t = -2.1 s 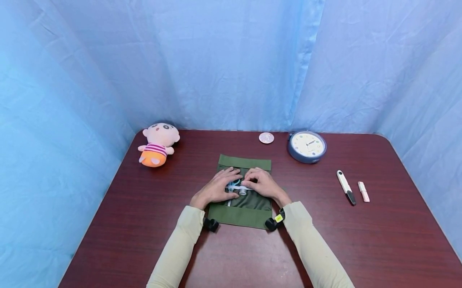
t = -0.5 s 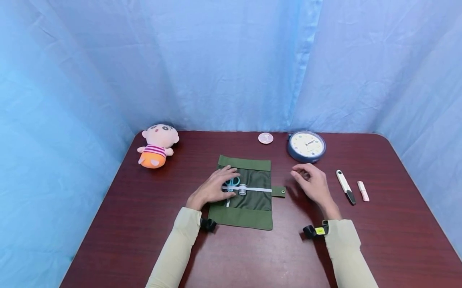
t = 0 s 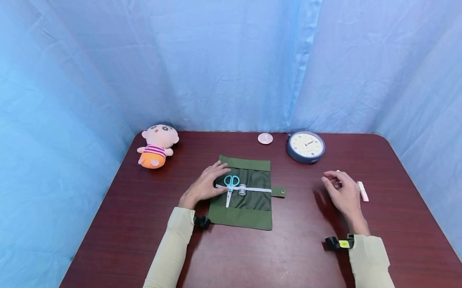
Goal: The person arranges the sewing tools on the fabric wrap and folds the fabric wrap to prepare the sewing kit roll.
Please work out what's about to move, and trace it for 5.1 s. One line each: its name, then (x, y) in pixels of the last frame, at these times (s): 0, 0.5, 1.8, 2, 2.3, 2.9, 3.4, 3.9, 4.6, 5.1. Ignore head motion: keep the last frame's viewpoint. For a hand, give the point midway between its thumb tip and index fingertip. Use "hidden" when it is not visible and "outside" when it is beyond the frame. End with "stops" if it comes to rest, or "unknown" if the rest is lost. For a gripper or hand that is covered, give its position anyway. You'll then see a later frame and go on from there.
white and black thread snips: (345, 187) (345, 187) (345, 187) (345, 186) (345, 186) (347, 185) (350, 185) (351, 181) (353, 175) (352, 172)
right hand: (327, 175) (357, 185) (356, 200) (355, 201) (355, 201) (362, 198) (369, 193) (372, 184) (376, 170) (374, 165)

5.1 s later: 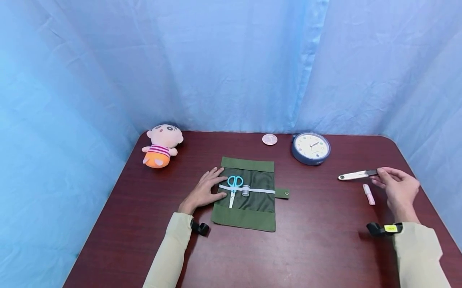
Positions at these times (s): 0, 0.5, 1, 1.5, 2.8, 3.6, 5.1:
white and black thread snips: (358, 174) (356, 171) (342, 166) (320, 165) (280, 169) (264, 174) (255, 188)
right hand: (381, 167) (377, 162) (361, 155) (337, 152) (292, 153) (274, 157) (259, 169)

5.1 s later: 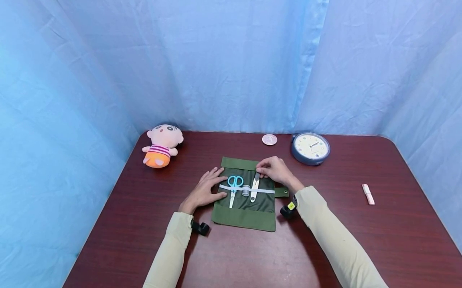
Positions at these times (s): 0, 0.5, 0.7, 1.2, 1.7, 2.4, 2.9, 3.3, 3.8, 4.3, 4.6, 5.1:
right hand: (259, 169) (258, 173) (257, 174) (257, 176) (270, 165) (301, 166) (332, 168) (359, 173) (373, 185) (370, 189) (368, 188) (364, 187)

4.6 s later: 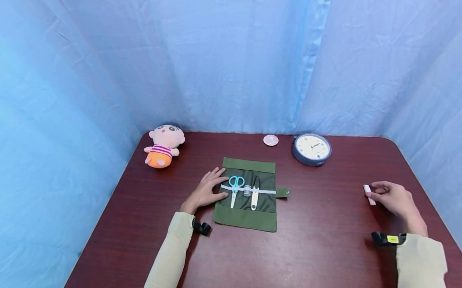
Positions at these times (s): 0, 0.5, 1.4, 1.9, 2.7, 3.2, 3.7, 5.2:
small pink and white tube: (370, 194) (368, 194) (367, 189) (364, 185) (323, 173) (296, 169) (282, 170) (272, 179)
right hand: (370, 189) (366, 188) (365, 182) (364, 181) (324, 169) (299, 165) (285, 165) (274, 176)

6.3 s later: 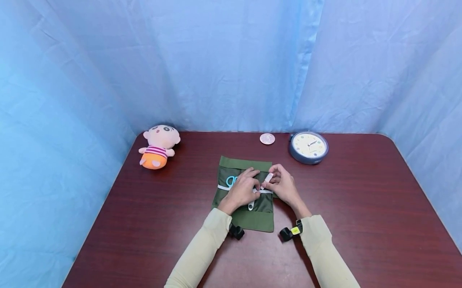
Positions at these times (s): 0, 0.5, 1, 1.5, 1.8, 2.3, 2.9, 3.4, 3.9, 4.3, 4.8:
small pink and white tube: (266, 181) (266, 180) (264, 181) (263, 183) (263, 183) (263, 182) (261, 184) (260, 188) stops
left hand: (261, 191) (261, 191) (261, 191) (262, 190) (252, 180) (229, 180) (229, 184) unknown
right hand: (269, 178) (268, 178) (267, 177) (267, 177) (266, 175) (266, 175) (263, 176) (262, 179) (262, 180) (265, 175) (261, 195)

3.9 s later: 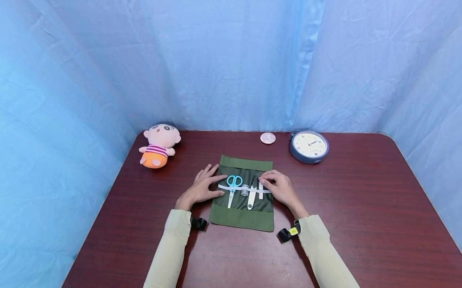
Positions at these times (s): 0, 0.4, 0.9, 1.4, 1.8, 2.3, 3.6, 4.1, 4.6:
green fabric wrap: (244, 193) (244, 193) (244, 193) (244, 193) (245, 193) (250, 192) (253, 191) (257, 187) (257, 186)
white and black thread snips: (253, 194) (253, 194) (253, 194) (251, 195) (253, 195) (256, 192) (259, 184) (260, 179) (260, 178)
small pink and white tube: (261, 190) (261, 189) (261, 189) (261, 189) (261, 189) (262, 185) (260, 175) (257, 172) (255, 171)
blue-handled scissors: (232, 189) (232, 189) (232, 189) (231, 190) (233, 191) (236, 193) (247, 199) (253, 197) (256, 196)
small gray thread spool: (245, 190) (245, 190) (245, 190) (245, 190) (245, 190) (247, 190) (255, 188) (257, 185) (258, 183)
left hand: (229, 184) (228, 179) (230, 164) (233, 164) (233, 168) (229, 175) (226, 202) (232, 214) (234, 218)
right hand: (263, 179) (265, 174) (261, 195) (260, 232) (265, 238) (275, 230) (287, 194) (284, 181) (282, 176)

